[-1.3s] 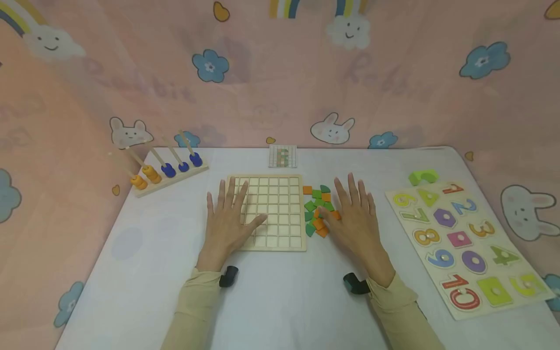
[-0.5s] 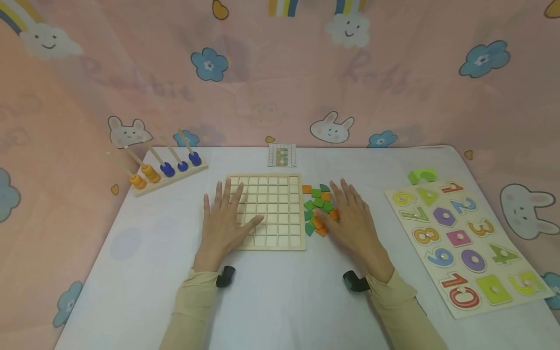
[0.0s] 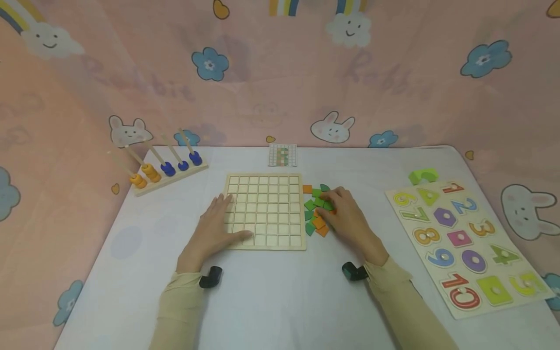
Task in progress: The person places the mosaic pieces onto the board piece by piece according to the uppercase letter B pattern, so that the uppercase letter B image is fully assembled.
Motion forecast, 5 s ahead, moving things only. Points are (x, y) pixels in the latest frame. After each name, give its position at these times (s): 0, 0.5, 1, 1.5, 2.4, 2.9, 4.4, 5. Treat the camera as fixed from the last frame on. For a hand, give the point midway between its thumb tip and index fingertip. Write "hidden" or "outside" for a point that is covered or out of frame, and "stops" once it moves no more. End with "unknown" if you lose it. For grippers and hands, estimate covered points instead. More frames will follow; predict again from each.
orange square tile: hidden hidden (328, 193) (328, 196) (270, 196) (256, 188) stops
right hand: (326, 204) (328, 201) (331, 197) (334, 198) (279, 194) (265, 187) (311, 191) (323, 196)

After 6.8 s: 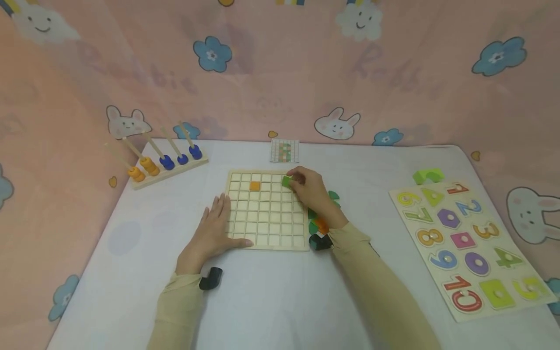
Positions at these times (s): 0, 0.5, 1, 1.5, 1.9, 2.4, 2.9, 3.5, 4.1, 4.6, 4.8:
green square tile: (287, 181) (267, 184) stops
dark green quarter-circle tile: (333, 195) (333, 195) (333, 195) (333, 195) (333, 195) (333, 195) (333, 195) (328, 195) (324, 187) (296, 188) (287, 187)
right hand: (296, 180) (276, 182) (275, 184) (283, 185) (303, 188) (321, 191) (336, 193) (335, 196) (331, 189) (305, 187) (296, 186)

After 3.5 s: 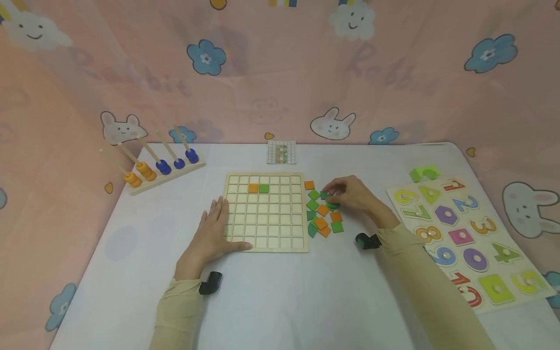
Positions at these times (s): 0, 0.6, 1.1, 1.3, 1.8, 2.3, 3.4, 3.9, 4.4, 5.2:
dark green quarter-circle tile: (325, 194) (321, 187) (293, 188) (284, 188) (274, 187) stops
green square tile: (314, 194) (314, 194) hidden hidden hidden hidden hidden (315, 191) (313, 191) (305, 184)
right hand: (333, 196) (329, 190) (302, 188) (293, 187) (284, 189) (283, 189) (302, 189) (321, 187) (322, 189) (316, 182)

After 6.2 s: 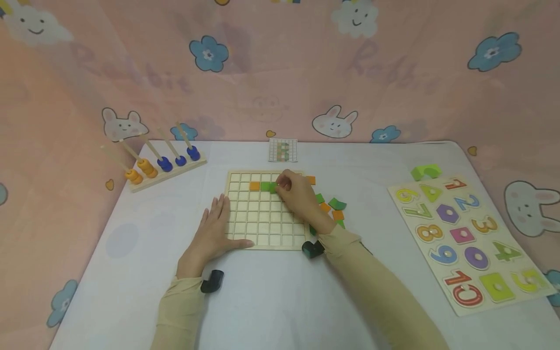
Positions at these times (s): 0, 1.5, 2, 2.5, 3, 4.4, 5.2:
green square tile: (273, 188) (254, 195) stops
orange square tile: (312, 180) (312, 180) (312, 180) (312, 180) (311, 180) (301, 180) (278, 193)
right hand: (284, 186) (265, 194) (266, 194) (286, 190) (316, 181) (308, 177) (288, 190)

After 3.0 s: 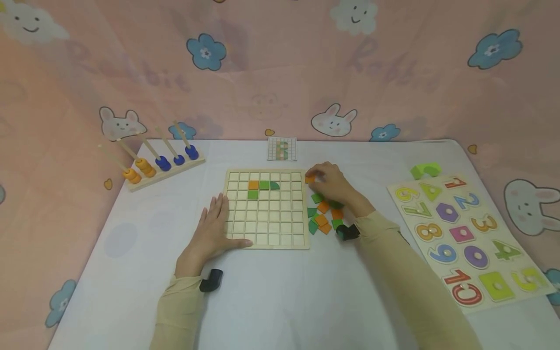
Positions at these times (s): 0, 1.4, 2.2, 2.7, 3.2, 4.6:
orange square tile: (310, 179) (300, 179) (277, 192) stops
right hand: (315, 180) (307, 176) (287, 190) (283, 191) (285, 188) (317, 200)

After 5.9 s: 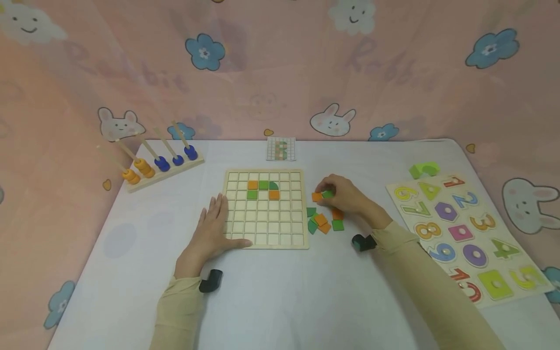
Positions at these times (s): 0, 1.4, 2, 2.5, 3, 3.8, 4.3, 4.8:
orange square tile: (317, 196) (257, 205) (252, 205) stops
green square tile: (327, 194) (327, 194) (327, 194) (327, 194) (327, 194) (327, 194) (322, 198) (312, 190)
right hand: (324, 197) (266, 205) (262, 205) (265, 205) (294, 199) (340, 194) (331, 199) (322, 189)

